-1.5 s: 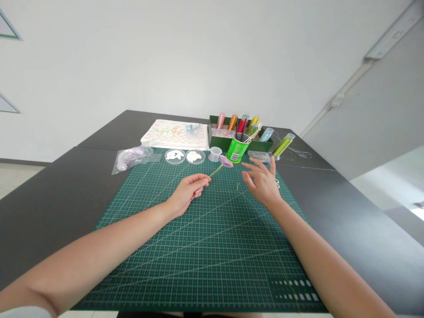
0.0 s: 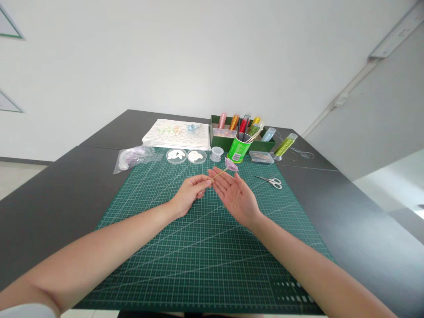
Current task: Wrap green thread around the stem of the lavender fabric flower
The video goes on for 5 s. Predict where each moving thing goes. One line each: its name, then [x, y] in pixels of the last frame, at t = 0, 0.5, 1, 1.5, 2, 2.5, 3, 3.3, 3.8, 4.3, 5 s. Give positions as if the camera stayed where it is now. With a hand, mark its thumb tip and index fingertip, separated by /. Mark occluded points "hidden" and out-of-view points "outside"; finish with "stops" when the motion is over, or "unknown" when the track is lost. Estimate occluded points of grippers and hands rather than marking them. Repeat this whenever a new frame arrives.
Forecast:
lavender fabric flower with green stem: [230, 166] [227, 164] [232, 168] [238, 174] [237, 173] [235, 172] [234, 173] [234, 174] [235, 175] [221, 161] [250, 214]
green thread: hidden hidden hidden [253, 245] [245, 232] [254, 245] [257, 250] [259, 254] [262, 260] [260, 253] [267, 207]
left hand: [214, 181]/[213, 185] [213, 181]/[213, 182] [216, 183]/[215, 186] [217, 184]/[218, 191] [219, 192]/[223, 195] [218, 190]/[221, 197] [217, 188]/[213, 199] [217, 189]/[213, 198] [218, 189]/[214, 193] [210, 178]/[207, 182] [222, 211]/[221, 216]
right hand: [234, 171]/[212, 168] [243, 170]/[231, 172] [218, 182]/[209, 180] [220, 181]/[216, 185] [222, 180]/[218, 184] [223, 180]/[218, 185] [220, 183]/[216, 189] [218, 183]/[216, 191] [218, 184]/[216, 191] [218, 199]/[211, 202] [243, 175]/[225, 186]

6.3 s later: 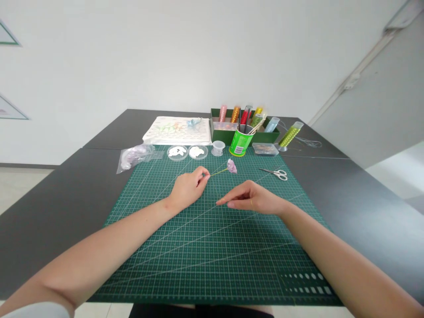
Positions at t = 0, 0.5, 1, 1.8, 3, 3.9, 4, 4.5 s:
lavender fabric flower with green stem: [230, 167] [246, 198] [255, 191] [236, 167] [233, 159] [252, 205] [254, 205] [260, 193]
green thread: [258, 223] [273, 213] [266, 215] [258, 220] [255, 243] [270, 238] [270, 233] [266, 221]
left hand: [207, 176]/[206, 179] [219, 195]/[218, 196] [222, 192]/[220, 195] [210, 177]/[213, 179] [213, 177]/[215, 181] [223, 196]/[222, 199] [224, 198]/[223, 202] [229, 202]/[226, 205]
right hand: [226, 206]/[216, 206] [237, 183]/[223, 186] [235, 177]/[220, 183] [225, 201]/[210, 198] [218, 187]/[211, 183] [239, 174]/[232, 174] [239, 171]/[233, 172] [233, 173]/[228, 174]

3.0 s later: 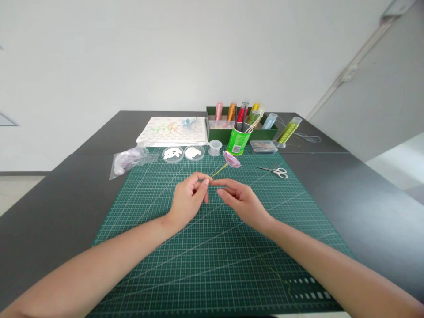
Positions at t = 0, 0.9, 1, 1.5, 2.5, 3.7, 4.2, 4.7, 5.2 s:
lavender fabric flower with green stem: [230, 161] [252, 209] [254, 209] [260, 196] [237, 167] [231, 165] stops
green thread: [257, 252] [273, 248] [273, 241] [267, 225] [251, 218] [283, 207] [255, 196] [280, 257] [276, 253]
left hand: [209, 180]/[212, 184] [221, 200]/[221, 203] [222, 202]/[222, 206] [227, 206]/[224, 209] [220, 185]/[214, 190] [213, 181]/[208, 186] stops
right hand: [215, 191]/[208, 187] [236, 177]/[229, 177] [237, 174]/[230, 175] [231, 175]/[225, 176] [219, 192]/[214, 196] [275, 162]/[264, 161] [265, 178]/[260, 165] [220, 184]/[211, 178] [218, 187]/[212, 193]

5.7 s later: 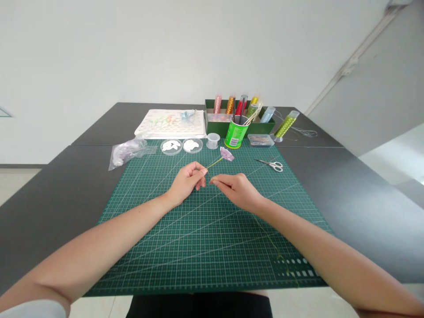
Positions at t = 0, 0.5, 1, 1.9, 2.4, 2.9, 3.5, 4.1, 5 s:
lavender fabric flower with green stem: [225, 155] [243, 189] [257, 202] [223, 158] [233, 173] [259, 214] [230, 167] [213, 155] [221, 164]
green thread: [261, 226] [268, 228] [269, 224] [204, 188] [214, 184] [274, 233] [265, 236] [194, 195] [221, 216]
left hand: [209, 170]/[205, 175] [215, 188]/[213, 193] [221, 200]/[218, 206] [201, 168]/[199, 173] [207, 180]/[206, 184] [223, 206]/[223, 212] [203, 191]/[197, 196] [196, 183]/[192, 188] [201, 188]/[195, 194]
right hand: [215, 182]/[209, 188] [228, 179]/[218, 177] [224, 173]/[218, 171] [212, 210]/[203, 212] [226, 197]/[214, 197] [230, 169]/[221, 167] [209, 193]/[202, 192] [197, 211]/[191, 212] [237, 168]/[237, 167]

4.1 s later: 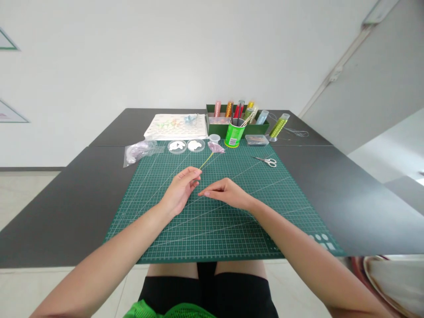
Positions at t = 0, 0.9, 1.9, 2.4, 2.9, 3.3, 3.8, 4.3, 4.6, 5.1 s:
lavender fabric flower with green stem: [215, 149] [221, 156] [226, 160] [226, 159] [225, 159] [225, 160] [219, 159] [239, 193] [250, 207] [225, 160]
green thread: [200, 183] [222, 197] [229, 211] [234, 219] [234, 219] [234, 219] [238, 218] [256, 211] [259, 222] [246, 209]
left hand: [202, 171]/[198, 176] [206, 176]/[201, 181] [212, 179]/[209, 187] [212, 178]/[213, 184] [212, 180]/[212, 186] [213, 182]/[210, 185] [205, 177]/[205, 181] [215, 197]/[214, 203] [221, 206]/[220, 212] [206, 179]/[205, 183]
right hand: [203, 194]/[197, 198] [235, 162]/[236, 161] [210, 176]/[211, 181] [212, 177]/[211, 181] [211, 177]/[211, 182] [210, 177]/[210, 181] [211, 185]/[208, 190] [229, 174]/[222, 174] [225, 174]/[214, 171] [219, 189]/[210, 193]

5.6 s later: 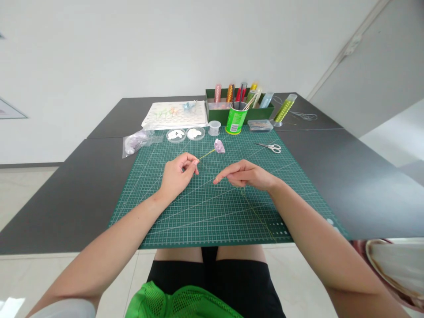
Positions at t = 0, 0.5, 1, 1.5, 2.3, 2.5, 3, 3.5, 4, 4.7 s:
lavender fabric flower with green stem: [218, 147] [239, 185] [250, 188] [223, 144] [222, 142] [221, 141] [223, 147] [224, 149] [219, 146] [219, 142]
green thread: [246, 198] [258, 204] [260, 205] [252, 199] [224, 161] [220, 162] hidden hidden hidden hidden
left hand: [197, 162]/[198, 166] [213, 184]/[214, 189] [221, 191]/[221, 196] [208, 172]/[207, 176] [207, 168]/[203, 171] [207, 168]/[203, 171] [211, 169]/[205, 174] [213, 169]/[208, 175] [212, 169]/[209, 174] [209, 167]/[207, 171]
right hand: [225, 177]/[214, 184] [239, 168]/[224, 171] [233, 165]/[217, 165] [226, 171]/[216, 176] [231, 155]/[226, 154] [233, 156]/[230, 152] [213, 161]/[203, 158] [209, 161]/[212, 169] stops

